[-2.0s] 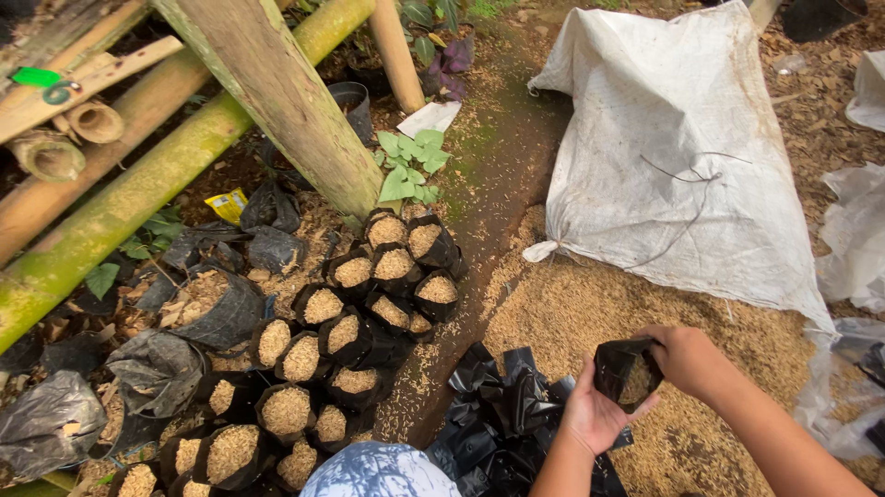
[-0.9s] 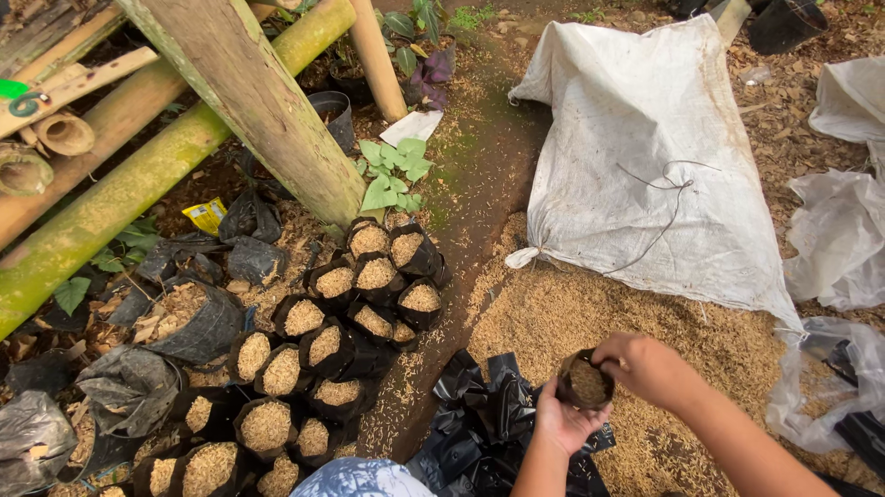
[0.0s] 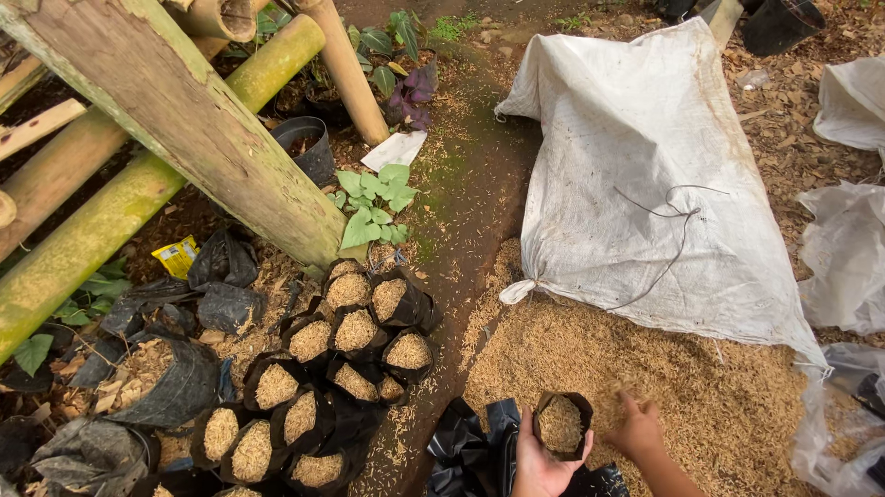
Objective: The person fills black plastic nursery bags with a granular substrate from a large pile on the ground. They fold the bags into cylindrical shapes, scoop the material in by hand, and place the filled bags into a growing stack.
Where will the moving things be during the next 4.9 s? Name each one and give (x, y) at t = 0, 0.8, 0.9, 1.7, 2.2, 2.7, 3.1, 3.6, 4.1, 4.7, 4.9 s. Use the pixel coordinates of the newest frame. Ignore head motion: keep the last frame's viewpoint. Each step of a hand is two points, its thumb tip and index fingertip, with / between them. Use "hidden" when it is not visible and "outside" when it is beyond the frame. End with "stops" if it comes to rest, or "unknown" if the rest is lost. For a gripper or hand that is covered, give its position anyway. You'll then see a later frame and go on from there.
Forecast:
black plastic nursery bag with rice husks: (561, 424) (597, 408) (598, 407) (600, 412) (611, 371) (580, 395) (584, 400) (612, 438) (568, 415) (540, 422) (541, 411)
left hand: (522, 395)/(563, 388) (548, 381)/(597, 371) (547, 382)/(595, 373) (544, 374)/(606, 375) (553, 360)/(585, 348) (534, 372)/(575, 352) (546, 374)/(594, 361) (538, 375)/(619, 379) (517, 379)/(563, 373) (494, 387)/(553, 383) (493, 378)/(539, 371)
right hand: (593, 435)/(621, 370) (615, 398)/(613, 360) (612, 401)/(608, 361) (614, 398)/(599, 386) (634, 354)/(624, 346) (614, 378)/(605, 352) (613, 408)/(587, 395) (600, 404)/(595, 388) (612, 374)/(611, 356) (585, 420)/(568, 389) (589, 383)/(588, 366)

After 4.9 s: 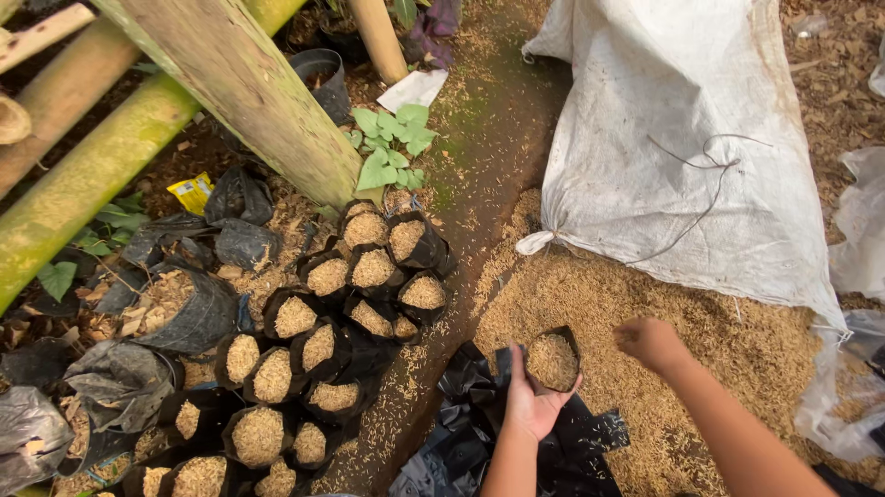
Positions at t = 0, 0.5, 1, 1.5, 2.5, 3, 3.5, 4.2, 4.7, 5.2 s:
black plastic nursery bag with rice husks: (552, 360) (582, 355) (564, 351) (497, 333) (289, 376) (307, 375) (239, 389) (183, 445) (175, 455) (223, 444)
left hand: (506, 326)/(552, 323) (531, 318)/(582, 312) (508, 319)/(563, 313) (437, 312)/(495, 286) (232, 404)/(248, 398) (272, 407)/(269, 399) (204, 411)/(206, 394) (136, 473)/(151, 456) (131, 472)/(148, 460) (178, 460)/(186, 449)
right hand: (601, 338)/(601, 322) (604, 351)/(595, 335) (605, 317)/(598, 307) (511, 302)/(500, 282) (300, 332)/(287, 321) (313, 346)/(304, 332) (236, 365)/(232, 352) (173, 423)/(162, 403) (172, 430)/(154, 418) (219, 420)/(207, 408)

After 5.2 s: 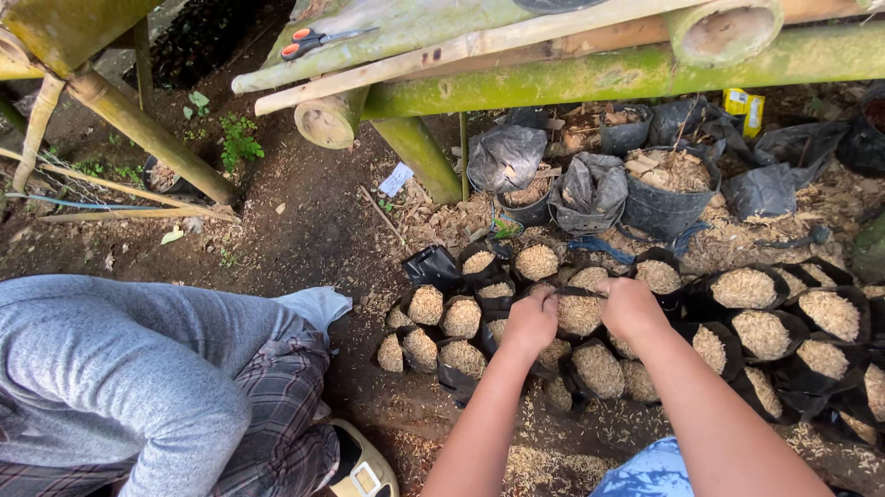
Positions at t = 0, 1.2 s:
left hand: (555, 292)/(553, 286) (566, 285)/(550, 264)

